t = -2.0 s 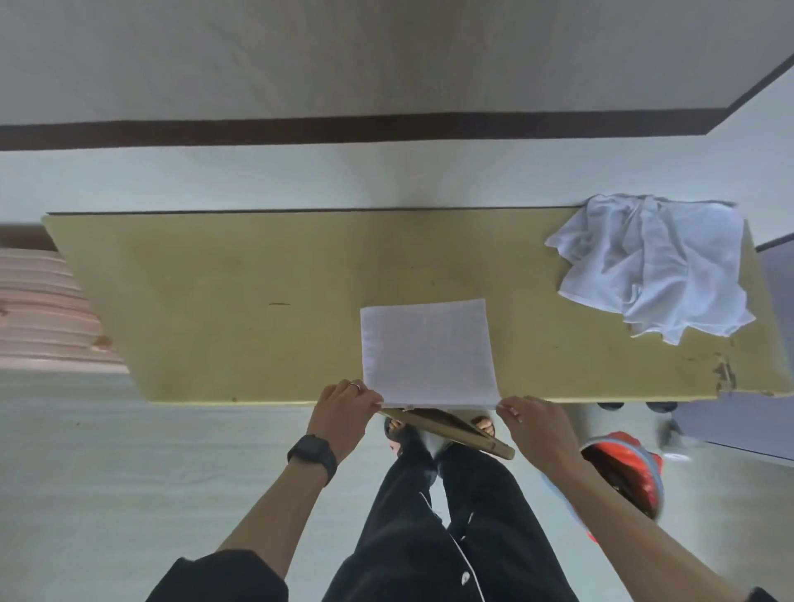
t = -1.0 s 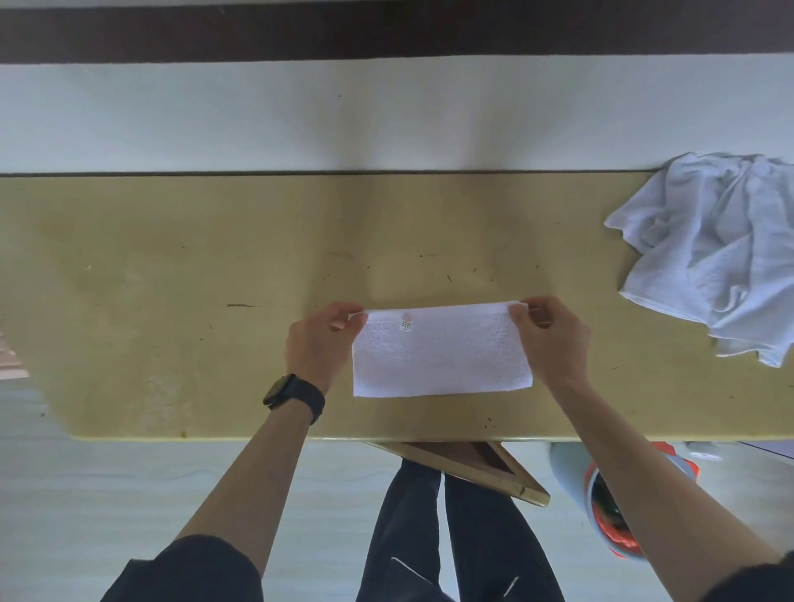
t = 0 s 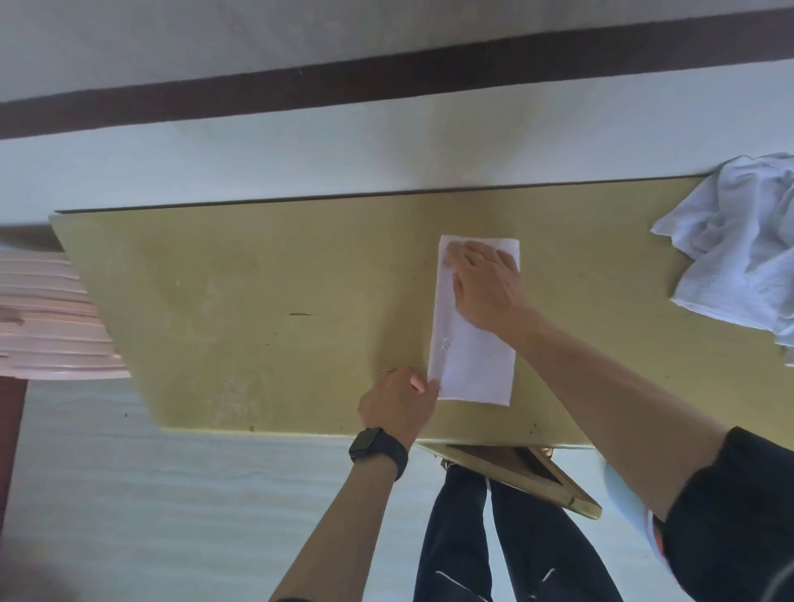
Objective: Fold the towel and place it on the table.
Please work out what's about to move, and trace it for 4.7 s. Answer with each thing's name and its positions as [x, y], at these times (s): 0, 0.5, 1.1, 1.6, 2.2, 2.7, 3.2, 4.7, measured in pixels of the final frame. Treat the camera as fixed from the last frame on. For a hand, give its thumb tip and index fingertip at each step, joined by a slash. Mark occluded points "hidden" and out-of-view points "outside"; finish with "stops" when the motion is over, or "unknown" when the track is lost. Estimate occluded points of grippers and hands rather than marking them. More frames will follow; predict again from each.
small white towel: [474, 325] [474, 322] [481, 363] [486, 333] [482, 323] [482, 322] [475, 330] [359, 386]
left hand: [432, 377]/[429, 393] [455, 428]/[457, 389] [451, 436]/[455, 434] [460, 316]/[457, 309] [453, 278]/[453, 278] [454, 280]/[449, 280] [436, 310]/[424, 305] [153, 355]/[205, 371]
right hand: [464, 275]/[452, 257] [505, 435]/[514, 384] [522, 445]/[518, 437] [527, 324]/[524, 321] [527, 287]/[524, 301] [526, 286]/[533, 291] [502, 341]/[500, 331] [467, 247]/[466, 265]

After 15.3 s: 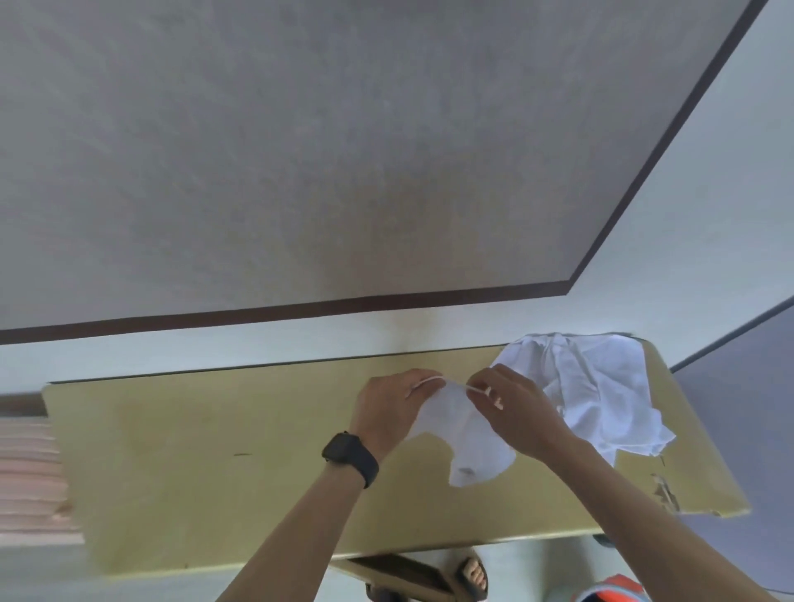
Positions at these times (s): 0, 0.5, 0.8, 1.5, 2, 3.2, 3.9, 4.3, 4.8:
small white towel: [464, 432] [399, 420] [397, 433] [369, 376] [386, 486] [386, 472] [378, 461] [376, 447] [381, 447]
left hand: [434, 376]/[440, 376] [324, 386]/[331, 384] [318, 408]/[325, 402] [299, 391]/[299, 388] [313, 580]/[318, 565] [332, 445]/[335, 444] [327, 490]/[327, 499] [344, 498]/[340, 509] [357, 522]/[367, 503]
right hand: [472, 390]/[470, 391] [452, 410]/[456, 405] [452, 408]/[446, 401] [443, 386]/[440, 382] [452, 530]/[447, 532] [439, 439]/[433, 439] [396, 411]/[390, 396] [382, 449]/[380, 428] [420, 512]/[414, 506]

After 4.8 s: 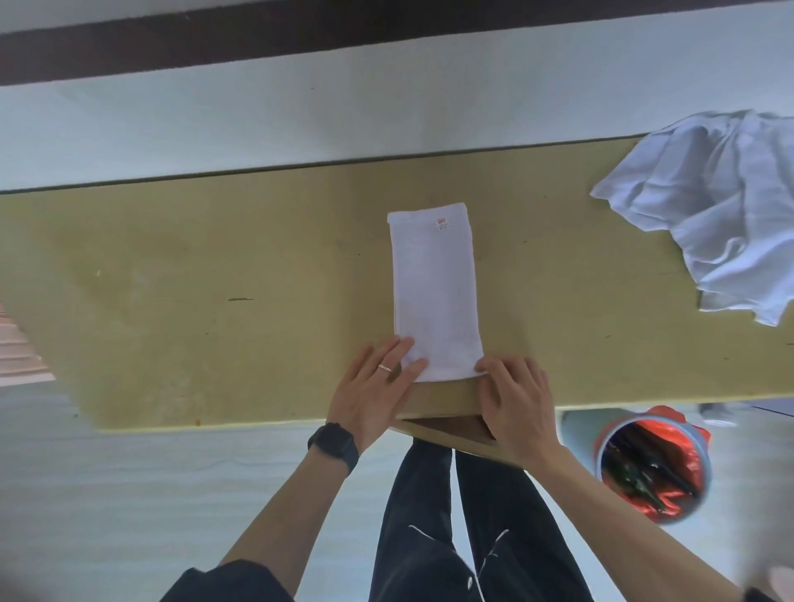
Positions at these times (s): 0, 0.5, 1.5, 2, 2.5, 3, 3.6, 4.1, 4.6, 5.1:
small white towel: [435, 293] [443, 336] [448, 321] [450, 307] [449, 299] [451, 299] [454, 309] [459, 306] [457, 312] [460, 314]
left hand: [406, 382]/[417, 362] [412, 417]/[414, 406] [412, 347]/[421, 333] [413, 278]/[416, 277] [403, 255]/[403, 262] [409, 259]/[410, 261] [411, 261]/[414, 264] [438, 307]/[431, 273] [436, 326]/[428, 282] [435, 304]/[416, 305]
right hand: [492, 377]/[483, 368] [481, 425]/[481, 414] [494, 350]/[487, 340] [491, 274]/[486, 284] [486, 255]/[487, 261] [487, 251]/[488, 253] [482, 263]/[477, 265] [483, 317]/[489, 282] [472, 328]/[489, 292] [474, 301]/[494, 292]

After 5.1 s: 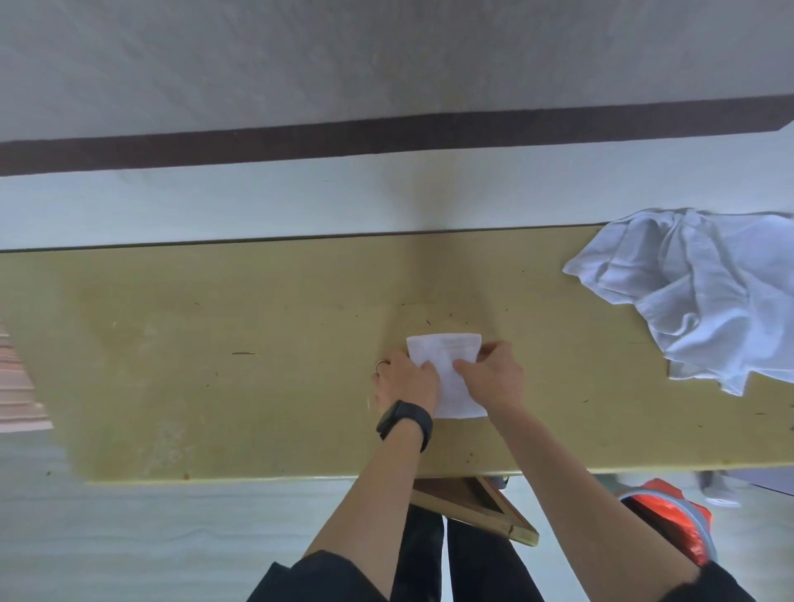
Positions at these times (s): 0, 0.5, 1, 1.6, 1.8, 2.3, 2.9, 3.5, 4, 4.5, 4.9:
small white towel: [448, 374] [449, 352] [255, 443] hidden hidden hidden hidden hidden hidden hidden hidden
left hand: [425, 364]/[407, 364] [403, 325]/[412, 330] outside/[73, 388] unknown
right hand: [461, 362]/[479, 354] [494, 319]/[489, 338] [351, 283]/[360, 317] unknown

